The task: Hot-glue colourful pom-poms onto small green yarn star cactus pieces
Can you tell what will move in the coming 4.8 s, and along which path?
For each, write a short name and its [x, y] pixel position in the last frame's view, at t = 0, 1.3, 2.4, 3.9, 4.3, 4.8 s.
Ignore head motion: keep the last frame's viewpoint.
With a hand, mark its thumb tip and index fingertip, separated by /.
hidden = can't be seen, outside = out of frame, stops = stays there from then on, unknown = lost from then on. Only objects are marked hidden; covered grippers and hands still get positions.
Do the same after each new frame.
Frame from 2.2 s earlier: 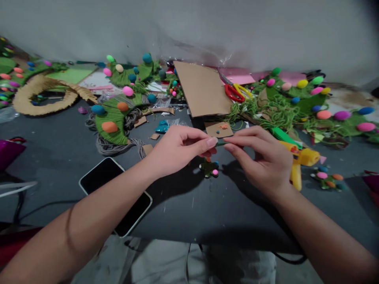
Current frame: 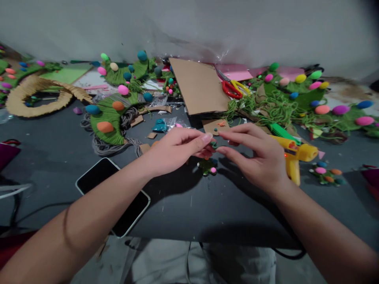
left hand: [220, 141]/[219, 151] [222, 158]/[220, 145] [221, 153]/[216, 148] stops
right hand: [220, 148]/[217, 136] [224, 141]/[220, 134] [223, 140]/[221, 140] [220, 143]/[217, 144] [217, 147]/[214, 144] [220, 144]/[216, 145]

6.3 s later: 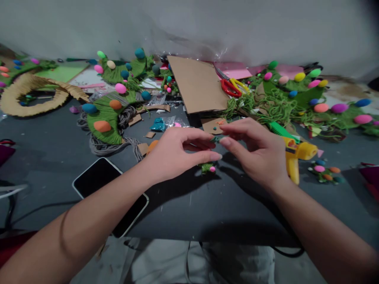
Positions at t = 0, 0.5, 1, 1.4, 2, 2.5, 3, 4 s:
small dark green clay piece: [217, 140] [215, 143] [236, 128] [218, 143] [212, 141] [214, 142] [212, 145] [212, 151]
left hand: [223, 158]/[219, 146] [225, 162]/[225, 147] [214, 128]/[223, 136] [209, 125]/[210, 135] [207, 149]/[213, 147] [214, 153]/[216, 142] [217, 156]/[217, 151] [214, 149]/[213, 153]
right hand: [221, 140]/[219, 133] [217, 144]/[214, 135] [238, 126]/[228, 121] [221, 143]/[221, 152] [220, 146]/[212, 140] [217, 150]/[212, 141] [212, 156]/[209, 145] [217, 152]/[222, 156]

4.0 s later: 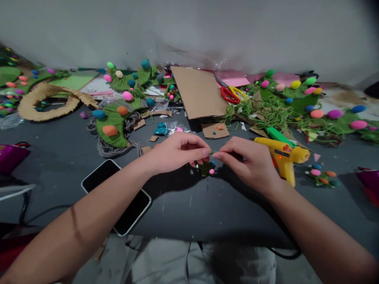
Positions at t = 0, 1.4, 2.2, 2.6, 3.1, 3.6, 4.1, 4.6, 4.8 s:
small dark green clay piece: [211, 154] [207, 148] hidden hidden hidden [204, 138] [200, 134] stops
left hand: [213, 152]/[212, 156] [210, 152]/[211, 146] [210, 144]/[207, 133] [210, 137]/[208, 137] [208, 136]/[208, 137] [209, 141]/[206, 135] [202, 123]/[203, 132] [201, 131]/[201, 133] [201, 133]/[201, 133]
right hand: [215, 155]/[221, 159] [222, 145]/[221, 145] [221, 131]/[221, 135] [222, 133]/[220, 135] [226, 134]/[220, 134] [203, 154]/[207, 141] [210, 144]/[209, 146] [214, 144]/[205, 142] [209, 150]/[208, 150]

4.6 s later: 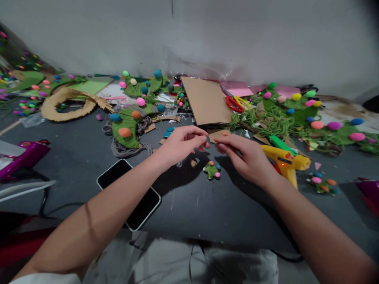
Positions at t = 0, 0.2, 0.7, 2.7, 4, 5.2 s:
yellow hot glue gun: [286, 159] [286, 159] [286, 159] [286, 159] [262, 203] [260, 203]
left hand: [210, 137]/[209, 138] [210, 138]/[209, 138] [210, 141]/[210, 140] [221, 158]/[213, 162] [212, 174]/[209, 176] [209, 183]/[214, 176]
right hand: [222, 148]/[213, 146] [217, 154]/[216, 154] [219, 154]/[215, 151] [291, 191]/[292, 186] [254, 220]/[244, 210] [251, 219]/[241, 205]

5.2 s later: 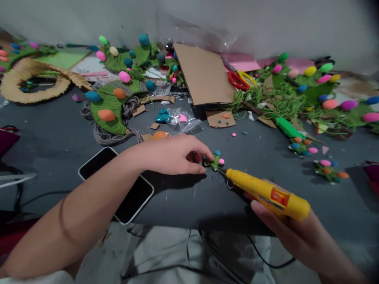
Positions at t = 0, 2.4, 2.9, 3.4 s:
yellow hot glue gun: [268, 195] hidden hidden [284, 172]
clear glue stick: hidden hidden [154, 89] [169, 72]
left hand: [208, 172]/[213, 163] [203, 154]/[208, 154] stops

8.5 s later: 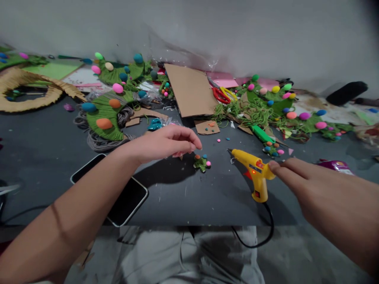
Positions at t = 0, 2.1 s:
clear glue stick: [282, 166] [323, 203]
right hand: [304, 189]/[266, 172] [259, 207]/[273, 204]

